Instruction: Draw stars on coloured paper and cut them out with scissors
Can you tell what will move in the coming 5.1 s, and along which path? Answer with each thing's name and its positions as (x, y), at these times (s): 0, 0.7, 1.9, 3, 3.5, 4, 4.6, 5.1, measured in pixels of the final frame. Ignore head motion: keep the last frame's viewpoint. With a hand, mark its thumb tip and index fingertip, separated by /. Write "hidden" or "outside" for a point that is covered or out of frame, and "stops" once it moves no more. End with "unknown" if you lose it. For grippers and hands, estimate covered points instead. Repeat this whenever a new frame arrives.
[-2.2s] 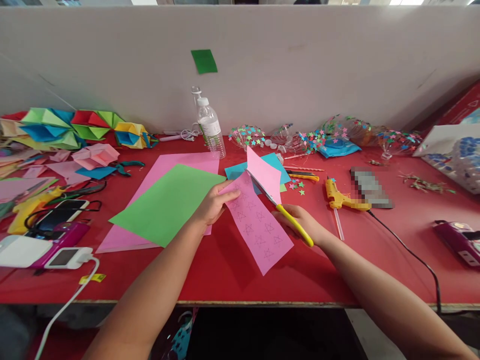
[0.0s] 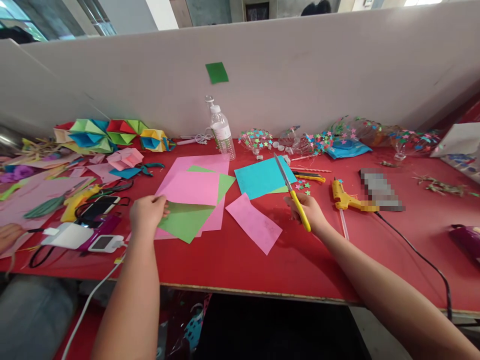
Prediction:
yellow-handled scissors: (293, 194) (289, 196) (279, 201) (288, 189) (295, 195) (289, 208) stops
pink paper strip with drawn stars: (254, 223) (254, 223) (263, 224) (269, 239) (265, 219) (252, 202) stops
left hand: (168, 197)/(160, 199) (234, 202)/(229, 190) (239, 213)/(236, 196) (270, 203)/(271, 196) (271, 196)/(272, 196) (250, 184)/(250, 183) (253, 188)/(253, 189) (254, 188)/(254, 188)
right hand: (281, 198)/(293, 206) (279, 201)/(293, 208) (275, 207)/(289, 211) (282, 205)/(289, 205) (282, 203)/(295, 208) (277, 214)/(297, 225) (275, 216)/(288, 228) (275, 214)/(289, 231)

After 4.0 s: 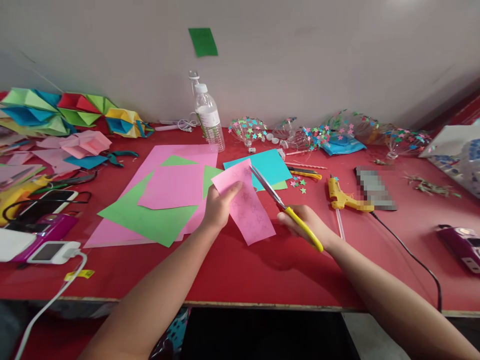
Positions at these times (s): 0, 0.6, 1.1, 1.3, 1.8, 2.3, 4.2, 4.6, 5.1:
yellow-handled scissors: (287, 209) (284, 213) (285, 212) (284, 214) (284, 214) (284, 212) (289, 225) (297, 232) (309, 240)
pink paper strip with drawn stars: (245, 203) (246, 206) (247, 207) (247, 208) (247, 209) (248, 209) (293, 210) stops
left hand: (243, 181)/(242, 179) (247, 185)/(245, 186) (247, 186)/(247, 185) (248, 185)/(247, 185) (247, 185)/(247, 187) (248, 185)/(247, 186) (252, 185)/(252, 194) stops
right hand: (273, 216)/(294, 227) (271, 218)/(284, 231) (271, 216)/(285, 234) (271, 216)/(284, 232) (271, 216)/(284, 233) (271, 216)/(285, 232) (270, 213)/(278, 234) unknown

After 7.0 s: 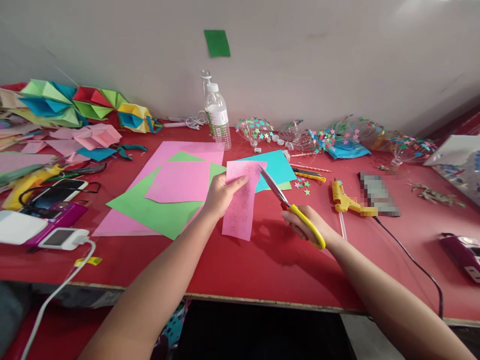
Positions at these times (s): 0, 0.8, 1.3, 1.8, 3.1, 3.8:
yellow-handled scissors: (291, 207) (295, 202) (290, 206) (286, 209) (283, 217) (282, 217)
pink paper strip with drawn stars: (242, 198) (240, 195) hidden hidden (206, 189) (206, 188)
left hand: (250, 176)/(248, 174) (238, 166)/(245, 174) unknown
right hand: (277, 212)/(293, 225) (281, 205)/(293, 225) (279, 207)/(289, 232) (273, 211)/(283, 232) (271, 218)/(284, 239) (269, 218)/(285, 237)

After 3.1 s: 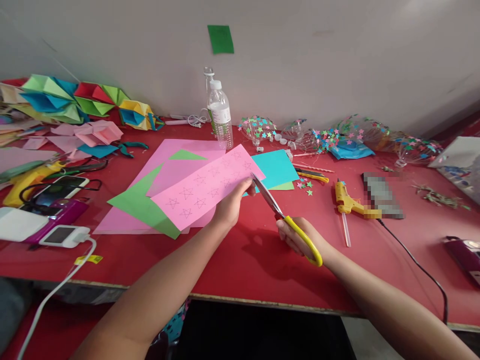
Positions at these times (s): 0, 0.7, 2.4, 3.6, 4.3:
yellow-handled scissors: (286, 218) (285, 218) (304, 200) (293, 209) (295, 209)
pink paper strip with drawn stars: (209, 188) (208, 187) (239, 180) (253, 200) (253, 202)
left hand: (250, 178)/(252, 189) (250, 178)/(252, 189) (224, 161)/(234, 177) (256, 181)/(255, 185) (257, 181)/(256, 183)
right hand: (274, 219)/(286, 240) (272, 219)/(288, 238) (296, 201)/(302, 220) (281, 209)/(290, 230) (282, 209)/(292, 229)

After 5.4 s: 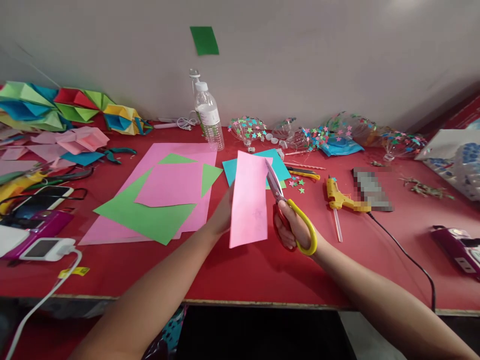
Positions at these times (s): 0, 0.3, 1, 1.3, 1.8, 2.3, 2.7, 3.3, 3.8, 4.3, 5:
yellow-handled scissors: (284, 206) (284, 205) (277, 214) stops
pink paper strip with drawn stars: (244, 202) (244, 202) (205, 183) (192, 180) (193, 172) (211, 155) (210, 147) (212, 148) (213, 147) (212, 149) (199, 176)

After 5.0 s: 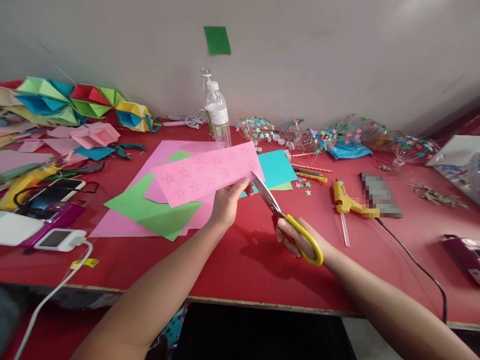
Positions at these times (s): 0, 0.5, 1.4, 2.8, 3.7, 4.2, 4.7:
pink paper strip with drawn stars: (209, 174) (211, 176) (222, 155) (247, 149) (255, 153) (257, 155) (257, 157)
left hand: (247, 178)/(250, 187) (250, 179)/(250, 187) (243, 175)/(243, 184) (244, 180)/(244, 155) (244, 186)/(248, 160) stops

